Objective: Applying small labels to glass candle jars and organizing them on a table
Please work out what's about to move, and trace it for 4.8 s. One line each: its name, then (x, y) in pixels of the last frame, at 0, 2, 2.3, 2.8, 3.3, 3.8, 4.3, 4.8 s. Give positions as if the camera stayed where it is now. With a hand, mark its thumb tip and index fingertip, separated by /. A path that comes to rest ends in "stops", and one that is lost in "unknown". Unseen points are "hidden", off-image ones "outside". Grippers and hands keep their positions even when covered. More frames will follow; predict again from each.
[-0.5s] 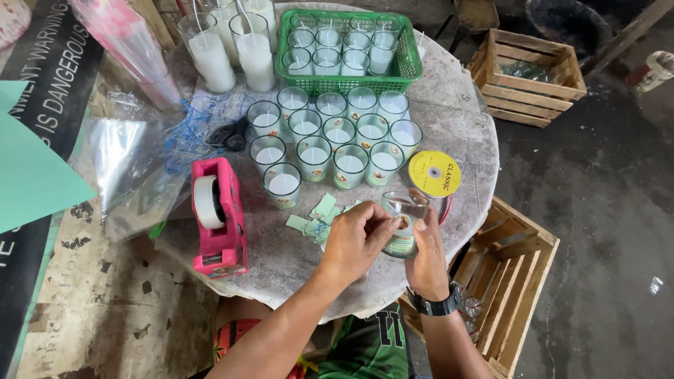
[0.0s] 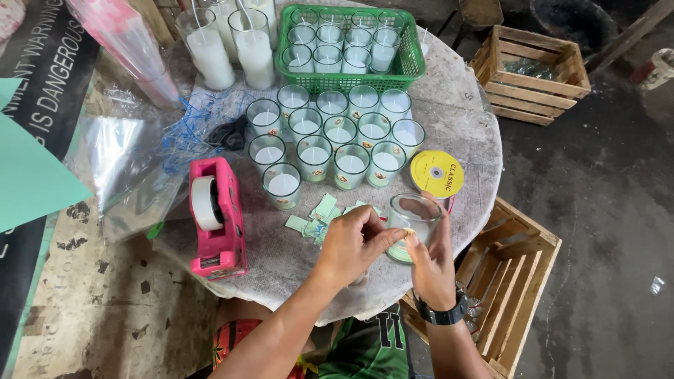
glass candle jar with labels: (411, 225) (419, 104) stops
glass jar with white candle: (383, 49) (397, 34) (341, 173) (309, 340) (303, 324) (301, 258) (292, 252) (292, 252)
left hand: (400, 230)/(383, 233) (319, 294)/(314, 299) (291, 238)/(303, 206) (277, 371)/(322, 287) (266, 333)/(284, 288) (181, 278)/(178, 264) (256, 294)/(258, 285) (292, 313)/(292, 308)
right hand: (404, 233)/(424, 192) (406, 57)/(419, 44) (367, 203)/(381, 189) (316, 348)/(323, 307) (300, 351)/(319, 322) (295, 280)/(305, 256) (364, 239)/(359, 227) (326, 202)/(338, 193)

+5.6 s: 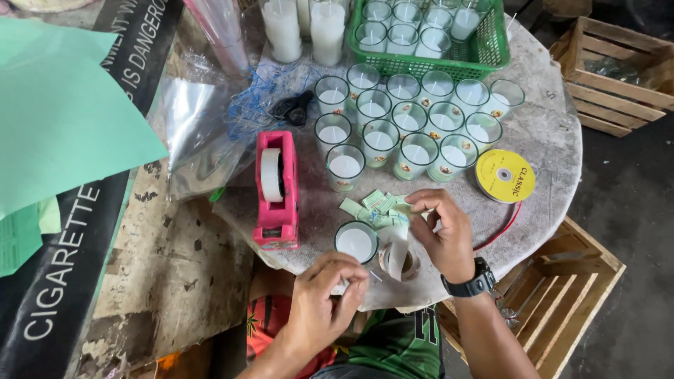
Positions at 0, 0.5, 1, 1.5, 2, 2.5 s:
small green paper label: (417, 212) (418, 220) (387, 264) (365, 268) (370, 271) (367, 265)
left hand: (361, 281)/(362, 279) (364, 268)/(364, 267) (373, 266)/(366, 267) (354, 262)/(348, 264) (355, 264)/(355, 264) (361, 275)/(354, 269)
right hand: (414, 216)/(415, 210) (422, 218)/(424, 219) (407, 262)/(409, 271) (378, 272)/(375, 247) (382, 272)/(379, 245) (383, 268)/(380, 250)

